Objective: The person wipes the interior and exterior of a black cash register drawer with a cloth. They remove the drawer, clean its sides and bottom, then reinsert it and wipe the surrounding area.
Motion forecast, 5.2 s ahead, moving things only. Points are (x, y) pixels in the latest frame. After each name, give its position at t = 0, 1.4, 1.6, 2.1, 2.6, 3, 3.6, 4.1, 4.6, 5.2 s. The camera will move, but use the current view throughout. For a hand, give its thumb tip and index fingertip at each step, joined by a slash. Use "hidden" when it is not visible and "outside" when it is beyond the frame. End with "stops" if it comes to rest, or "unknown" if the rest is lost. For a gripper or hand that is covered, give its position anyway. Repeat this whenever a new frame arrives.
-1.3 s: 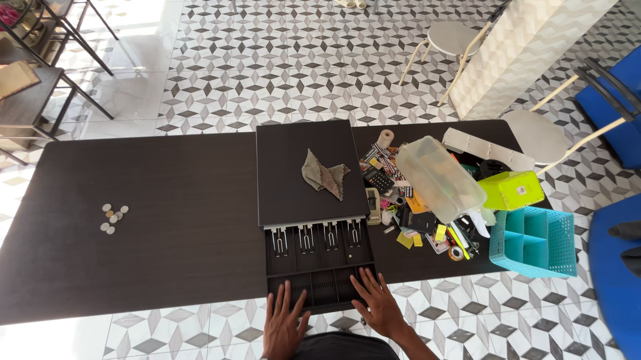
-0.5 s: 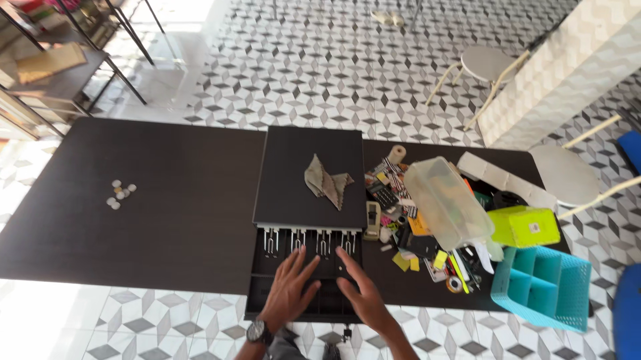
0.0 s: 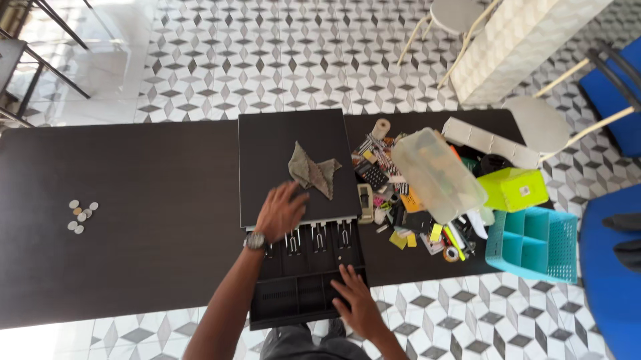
grey-green cleaning cloth: (312, 171) (249, 241) (254, 254) (268, 281) (282, 257) (276, 259) (259, 245) (270, 262) (272, 260) (289, 273)
left hand: (301, 209)/(303, 193) (255, 261)/(249, 253) (254, 261)/(250, 263) (269, 256)/(274, 252) (249, 273)/(246, 269) (266, 265)/(268, 238) (229, 238)/(235, 229) (262, 262)/(250, 243) (302, 292)/(274, 262) (283, 287)/(289, 270)
right hand: (335, 300)/(333, 281) (268, 249)/(267, 229) (258, 266)/(257, 237) (278, 262)/(282, 252) (295, 245)/(291, 247) (289, 247)/(288, 242) (281, 242)/(283, 228) (275, 254)/(270, 242) (284, 269)/(281, 261) (296, 297)/(282, 287)

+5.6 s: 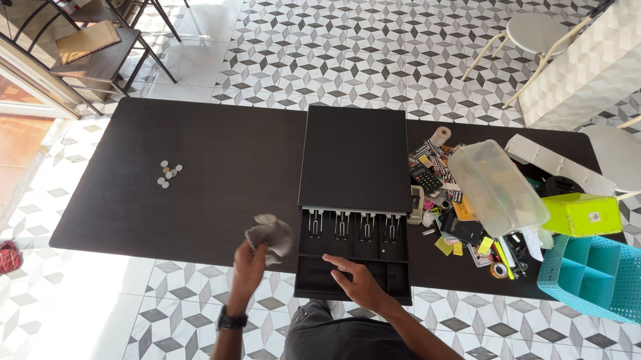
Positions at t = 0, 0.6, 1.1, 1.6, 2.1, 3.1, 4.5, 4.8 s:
grey-green cleaning cloth: (270, 237) (303, 227) (290, 271) (295, 260) (287, 234) (280, 261) (277, 236) (276, 249)
left hand: (262, 246)/(267, 240) (306, 224)/(298, 218) (303, 278)/(288, 276) (308, 274)/(292, 261) (302, 229)/(287, 216) (307, 266)/(293, 248) (301, 225)/(298, 223) (307, 240)/(294, 229)
right hand: (332, 275)/(324, 258) (339, 301)/(329, 281) (344, 298)/(334, 280) (358, 294)/(348, 276) (371, 286)/(363, 279) (306, 300)/(302, 303) (305, 293)/(301, 301) (307, 291)/(303, 299)

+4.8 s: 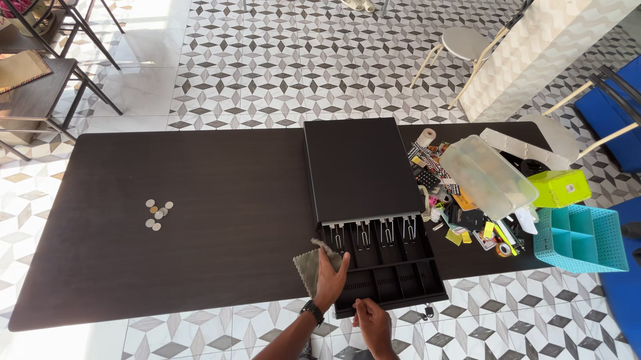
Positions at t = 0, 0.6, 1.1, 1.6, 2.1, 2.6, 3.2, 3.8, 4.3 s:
grey-green cleaning cloth: (314, 266) (313, 251) (321, 247) (330, 291) (337, 309) (312, 267) (333, 251) (322, 255) (328, 278)
left hand: (347, 250)/(324, 243) (342, 222)/(326, 232) (339, 223)/(322, 229) (348, 259)/(332, 274) (349, 293)/(332, 289) (348, 262)/(324, 246) (320, 235)/(321, 226) (332, 257)/(317, 250) (344, 274)/(326, 269)
right hand: (357, 301)/(354, 310) (357, 305)/(353, 314) (357, 303)/(352, 310) (358, 294)/(351, 300) (362, 306)/(354, 311) (371, 316)/(360, 320) (394, 326)/(381, 328) (394, 318)/(381, 322) (376, 305)/(365, 308)

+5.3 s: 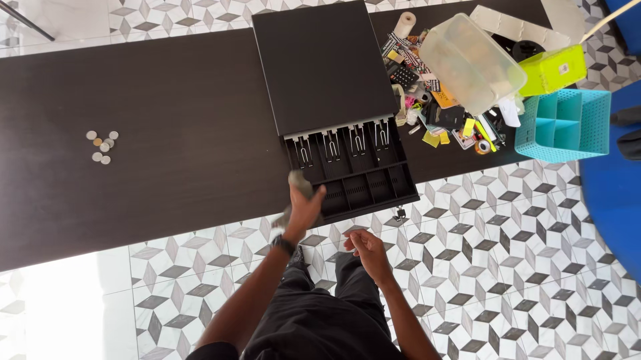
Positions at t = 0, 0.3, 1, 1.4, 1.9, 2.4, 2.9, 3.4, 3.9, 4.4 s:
grey-green cleaning cloth: (298, 192) (296, 181) (296, 171) (316, 209) (315, 234) (292, 214) (286, 185) (287, 194) (284, 189) (282, 209)
left hand: (323, 189)/(297, 175) (309, 168)/(291, 164) (302, 154)/(289, 156) (324, 173)/(315, 181) (319, 198)/(307, 208) (326, 200)/(297, 189) (308, 175)/(283, 158) (304, 204)/(288, 177) (301, 205)/(286, 177) (297, 202)/(288, 190)
right hand: (353, 235)/(345, 239) (350, 237)/(342, 240) (343, 239)/(336, 243) (331, 239)/(324, 244) (337, 237)/(329, 240) (340, 239)/(332, 242) (399, 204)/(405, 201) (405, 195)/(410, 186) (405, 199)/(411, 190) (397, 193)/(407, 184)

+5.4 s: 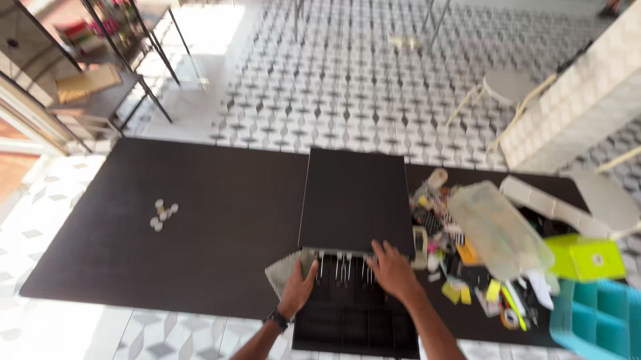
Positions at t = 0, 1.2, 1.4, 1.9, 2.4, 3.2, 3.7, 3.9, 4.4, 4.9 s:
grey-green cleaning cloth: (288, 272) (294, 257) (299, 266) (299, 266) (291, 254) (293, 257) (299, 297) (295, 260) (301, 296) (292, 334)
left hand: (316, 265)/(302, 259) (282, 249)/(301, 255) (297, 255)/(290, 249) (308, 247)/(296, 247) (300, 250)/(293, 247) (318, 245)/(295, 235) (314, 293)/(292, 303) (298, 253)/(294, 252) (302, 291)/(286, 279) (282, 305)/(277, 297)
right hand: (368, 258)/(373, 242) (365, 256)/(351, 228) (369, 255)/(353, 227) (371, 257)/(352, 228) (360, 261)/(351, 230) (363, 253)/(351, 229) (365, 256)/(350, 231) (359, 258)/(348, 235) (359, 257)/(352, 232) (365, 260)/(353, 238)

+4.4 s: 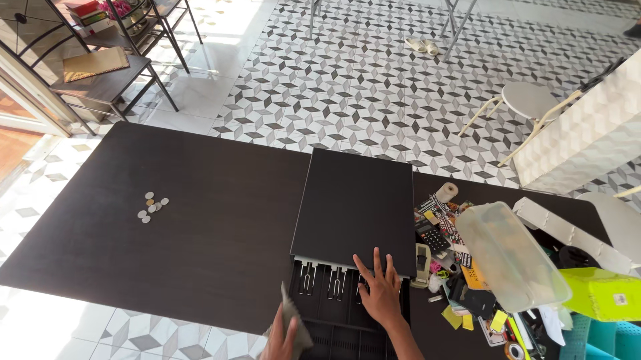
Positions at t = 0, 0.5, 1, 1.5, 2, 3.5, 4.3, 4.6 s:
grey-green cleaning cloth: (293, 320) outside (285, 309) (295, 297) (282, 353) (281, 324) (299, 299) (287, 309)
left hand: (295, 315)/(280, 299) (272, 329)/(268, 317) (279, 324)/(283, 307) (287, 288)/(287, 275) outside/(280, 340) (291, 332)/(283, 307) (304, 287)/(298, 271) (303, 304)/(285, 284)
right hand: (361, 286)/(356, 258) (367, 290)/(357, 265) (370, 284)/(366, 263) (368, 285)/(364, 264) (373, 281)/(365, 263) outside (402, 352)/(415, 335) outside

